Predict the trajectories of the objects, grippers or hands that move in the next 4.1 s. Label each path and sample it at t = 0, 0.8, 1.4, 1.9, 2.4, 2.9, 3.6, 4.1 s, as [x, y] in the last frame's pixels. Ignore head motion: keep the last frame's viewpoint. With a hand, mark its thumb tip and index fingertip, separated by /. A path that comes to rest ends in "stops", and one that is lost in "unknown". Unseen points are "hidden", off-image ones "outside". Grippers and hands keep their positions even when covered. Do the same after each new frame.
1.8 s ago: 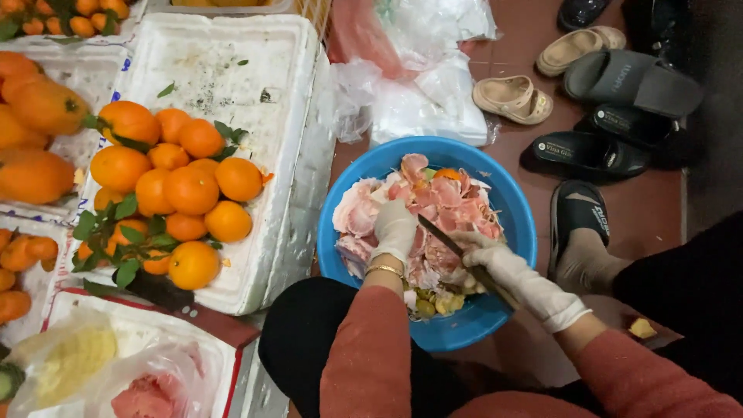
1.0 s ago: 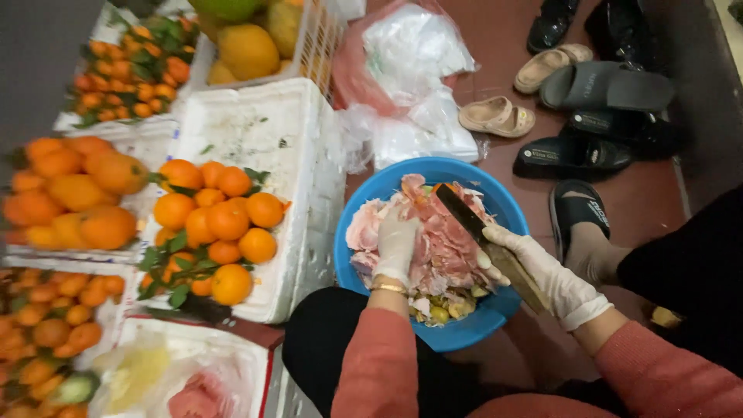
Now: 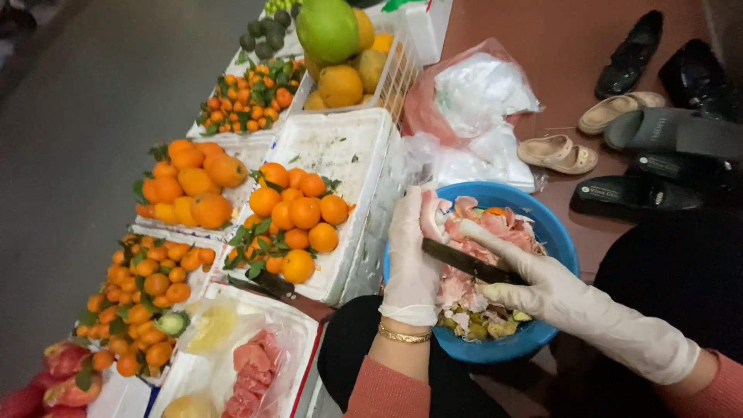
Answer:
knife with dark blade and wooden handle: [488, 273] [496, 269] [506, 275] [512, 265] [527, 238] [496, 264] [470, 269] [467, 262]
pink pomelo segment: [431, 221] [451, 202] [484, 241] [501, 240] [472, 249] [423, 253] [444, 245] [446, 251]
left hand: [414, 178]/[431, 194] [430, 178]/[447, 175] [462, 216]/[461, 208] [491, 224]/[498, 218] [458, 218]/[470, 211] [401, 233]/[411, 218] [410, 232]/[421, 223] [417, 234]/[426, 222]
right hand: [485, 299]/[467, 231] [502, 287]/[481, 218] [531, 308]/[498, 230] [551, 306]/[513, 248] [538, 231]/[482, 234] [497, 291]/[467, 226] [472, 303]/[443, 224] [471, 301]/[444, 216]

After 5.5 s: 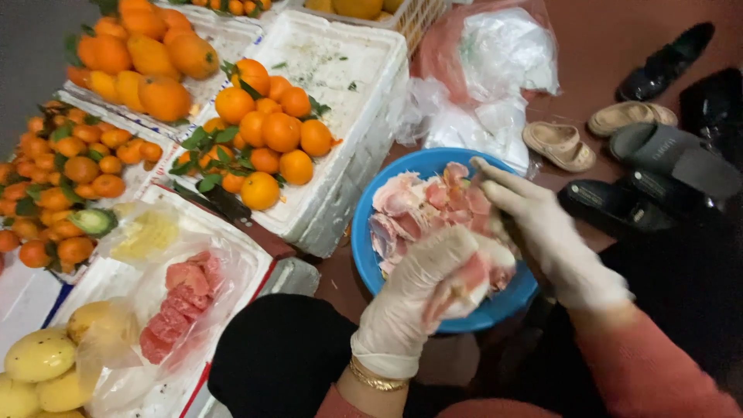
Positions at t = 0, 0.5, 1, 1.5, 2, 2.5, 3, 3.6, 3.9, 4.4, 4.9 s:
pink pomelo segment: [467, 279] [427, 241] [437, 240] [450, 243] [459, 230] [446, 232] [430, 230] [445, 232] [448, 243] [432, 229] [465, 240]
left hand: [460, 240]/[490, 250] [403, 204]/[421, 197] [412, 205]/[420, 192] [438, 201]/[446, 194] [465, 223]/[468, 203] [416, 221]/[424, 194] [422, 212]/[413, 184] [423, 194]/[429, 197] [440, 210]/[443, 218] [437, 191]/[424, 184] [463, 219]/[456, 195]
right hand: [494, 201]/[469, 180] [469, 257]/[468, 250] [451, 248]/[443, 223] [469, 243]/[461, 232] [474, 240]/[469, 244] [474, 242]/[478, 243] [448, 257]/[447, 257] [482, 226]/[478, 213] [488, 197]/[489, 188] [451, 259]/[445, 249] [482, 218]/[479, 212]

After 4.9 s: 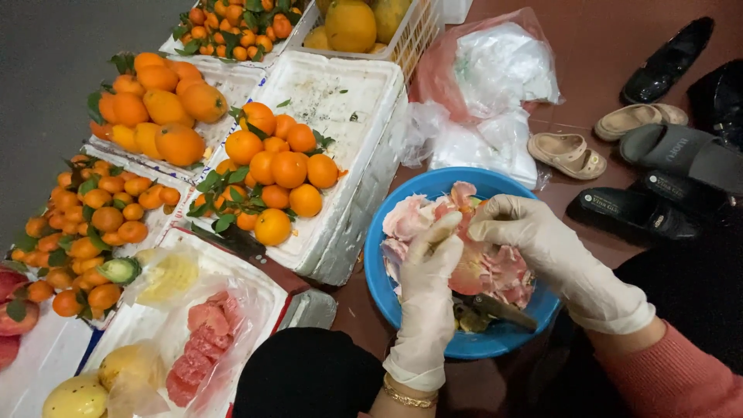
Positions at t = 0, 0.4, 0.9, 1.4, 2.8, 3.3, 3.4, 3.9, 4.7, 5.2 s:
left hand: [458, 239]/[450, 215] [445, 244]/[447, 222] [445, 243]/[444, 224] [447, 244]/[448, 224] [445, 246]/[448, 226] [449, 248]/[452, 226] [448, 249]/[452, 225] [447, 246]/[452, 225] [464, 254]/[458, 217] [464, 258]/[454, 222]
right hand: [478, 236]/[475, 230] [485, 238]/[480, 225] [487, 242]/[476, 228] [482, 241]/[478, 236] [482, 260]/[472, 246] [480, 249]/[476, 240] [478, 247]/[471, 229] [487, 245]/[479, 226] [490, 251]/[483, 225] [485, 245]/[480, 229]

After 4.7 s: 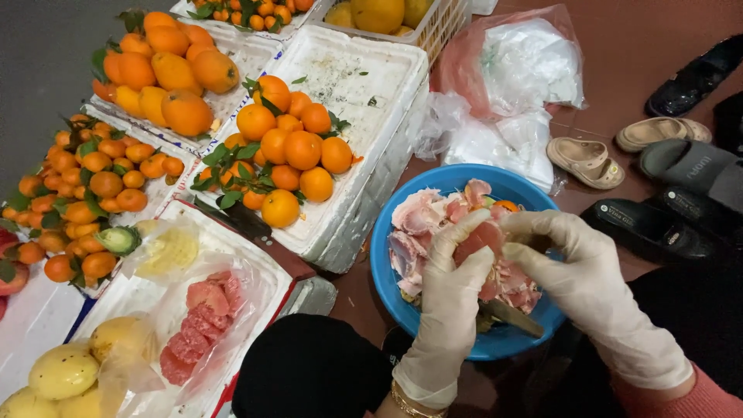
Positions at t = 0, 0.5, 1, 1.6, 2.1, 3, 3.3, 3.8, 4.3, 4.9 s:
pink pomelo segment: [479, 250] [479, 250] [481, 252] [485, 259] [490, 263] [484, 262] [486, 263] [485, 260] [474, 259] [480, 263]
left hand: [489, 256]/[486, 217] [487, 261]/[481, 223] [488, 262]/[481, 222] [502, 268]/[487, 226] [504, 277]/[508, 236] [495, 274]/[490, 228] [501, 276]/[502, 233] [493, 268]/[499, 235] [481, 267]/[473, 227] [488, 268]/[488, 233]
right hand: [513, 256]/[508, 228] [510, 249]/[506, 233] [511, 253]/[510, 237] [522, 262]/[511, 248] [524, 268]/[516, 257] [516, 266]/[512, 254] [515, 269]/[509, 255] [515, 271]/[510, 258] [506, 270]/[492, 228] [515, 260]/[507, 248]

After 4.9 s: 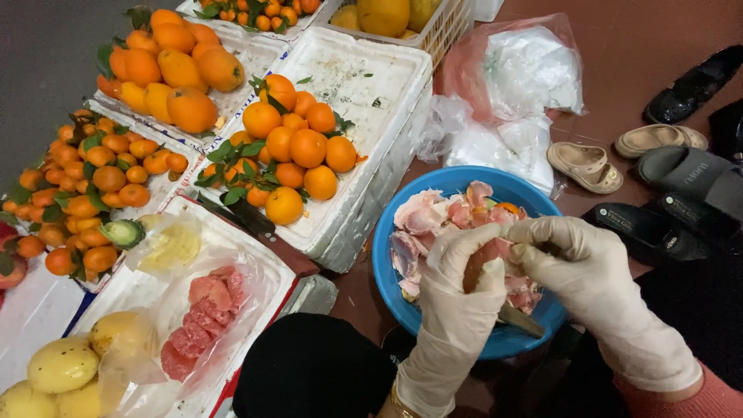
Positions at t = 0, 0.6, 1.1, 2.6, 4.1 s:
pink pomelo segment: [485, 260] [494, 257] [460, 263] [443, 252] [480, 270]
left hand: [494, 265]/[495, 229] [493, 254]/[503, 236] [440, 246]/[455, 225] [430, 245]/[426, 224] [482, 244]/[497, 233]
right hand: [519, 258]/[512, 247] [512, 262]/[510, 251] [516, 267]/[513, 257] [458, 286]/[462, 286] [514, 241]/[512, 224]

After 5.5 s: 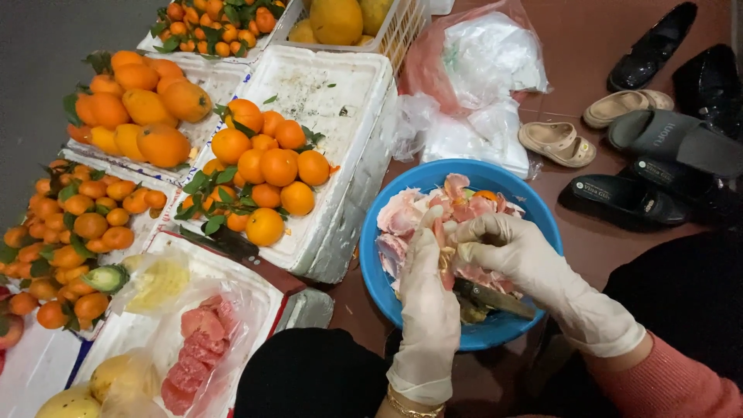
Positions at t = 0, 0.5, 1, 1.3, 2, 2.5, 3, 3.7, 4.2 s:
pink pomelo segment: [443, 253] [449, 254] [447, 253] [439, 248] [442, 252] [444, 251] [440, 251] [428, 252] [420, 254]
left hand: [429, 241]/[438, 212] [437, 246]/[428, 219] [431, 244]/[425, 220] [426, 240]/[421, 213] [431, 243]/[421, 217] [431, 242]/[420, 214] [427, 241]/[419, 215] [394, 234]/[407, 210] [389, 233]/[419, 218]
right hand: [466, 257]/[458, 244] [473, 254]/[467, 243] [466, 265]/[455, 251] [471, 263]/[464, 249] [461, 273]/[455, 269] [461, 273]/[458, 265] [456, 273]/[452, 267] [471, 264]/[459, 236] [476, 255]/[472, 249]

